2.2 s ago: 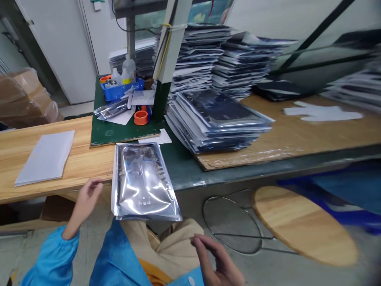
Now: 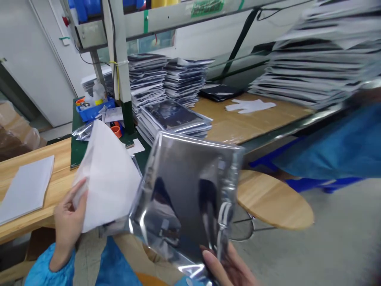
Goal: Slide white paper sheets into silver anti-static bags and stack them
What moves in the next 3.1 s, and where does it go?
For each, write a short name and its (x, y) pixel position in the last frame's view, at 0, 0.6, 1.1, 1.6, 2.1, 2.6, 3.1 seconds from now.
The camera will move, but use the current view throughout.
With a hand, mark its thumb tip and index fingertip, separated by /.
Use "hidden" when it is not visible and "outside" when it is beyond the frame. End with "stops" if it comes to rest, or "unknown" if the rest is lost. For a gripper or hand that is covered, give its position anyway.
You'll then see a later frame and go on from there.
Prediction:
silver anti-static bag: (186, 203) (164, 213) (145, 223) (141, 210) (143, 219) outside outside
white paper sleeve: (107, 176) (115, 165) (114, 171) (108, 182) (106, 206) (110, 244) (135, 262)
left hand: (89, 192)/(83, 180) (104, 189)/(114, 171) (97, 210)/(108, 192) (97, 227)/(97, 231) (98, 258)/(102, 265) (83, 259)/(85, 253) (106, 260)/(109, 260)

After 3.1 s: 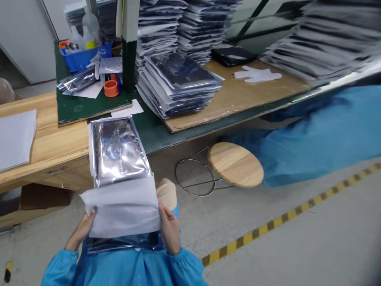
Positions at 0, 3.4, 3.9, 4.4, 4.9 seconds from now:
white paper sleeve: (123, 207) outside outside stops
left hand: (97, 208)/(99, 208) (3, 162)/(3, 155) (11, 164)/(1, 160) (83, 165)/(83, 166) (95, 151)/(89, 154)

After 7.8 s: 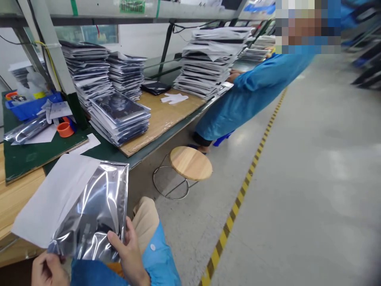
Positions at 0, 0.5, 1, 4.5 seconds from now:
silver anti-static bag: (95, 213) (96, 217) (96, 280) hidden
white paper sleeve: (55, 197) (62, 221) (70, 245) hidden
stack of silver bags and white sheets: (119, 118) (119, 118) (119, 118) (115, 107)
silver anti-static bag: (118, 106) (118, 106) (118, 106) (118, 91)
right hand: (110, 232)/(118, 215) (97, 250)/(107, 225) (134, 225)/(126, 225) (146, 99)/(136, 106)

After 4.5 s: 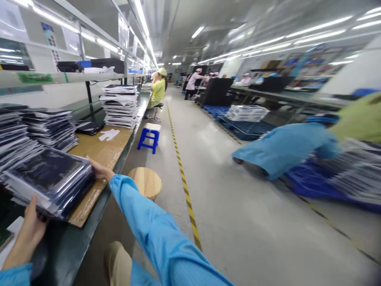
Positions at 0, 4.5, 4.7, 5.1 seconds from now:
silver anti-static bag: (48, 168) hidden outside outside
left hand: (40, 197)/(44, 196) outside unknown

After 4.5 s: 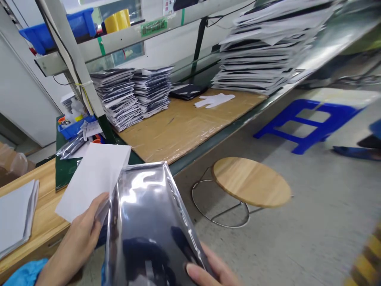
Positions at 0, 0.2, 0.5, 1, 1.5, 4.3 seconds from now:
silver anti-static bag: hidden (150, 213) (142, 214) (145, 224) outside hidden
white paper sleeve: (95, 179) (99, 176) (99, 176) (86, 213) (51, 255) outside
left hand: (98, 217)/(107, 196) (87, 227)/(102, 206) (89, 231)/(84, 245) (103, 281)/outside outside (81, 216)/(82, 224)

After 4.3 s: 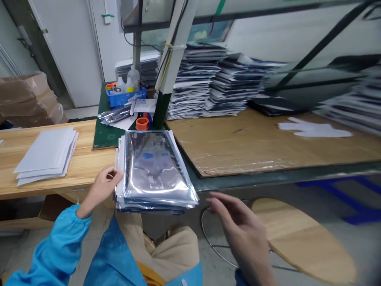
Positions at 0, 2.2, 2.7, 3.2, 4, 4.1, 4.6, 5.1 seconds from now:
silver anti-static bag: (156, 167) hidden hidden hidden (181, 204) (181, 201) (140, 259) (121, 274)
white paper sleeve: hidden (170, 164) (191, 157) (165, 147) (136, 167) (133, 169) (87, 182) (117, 227)
left hand: (123, 171)/(120, 179) (193, 159)/(173, 162) (166, 163)/(183, 173) (141, 166)/(157, 152) (130, 217)/(131, 222) (133, 229)/(132, 234) (77, 228)/(73, 220) (98, 231)/(96, 230)

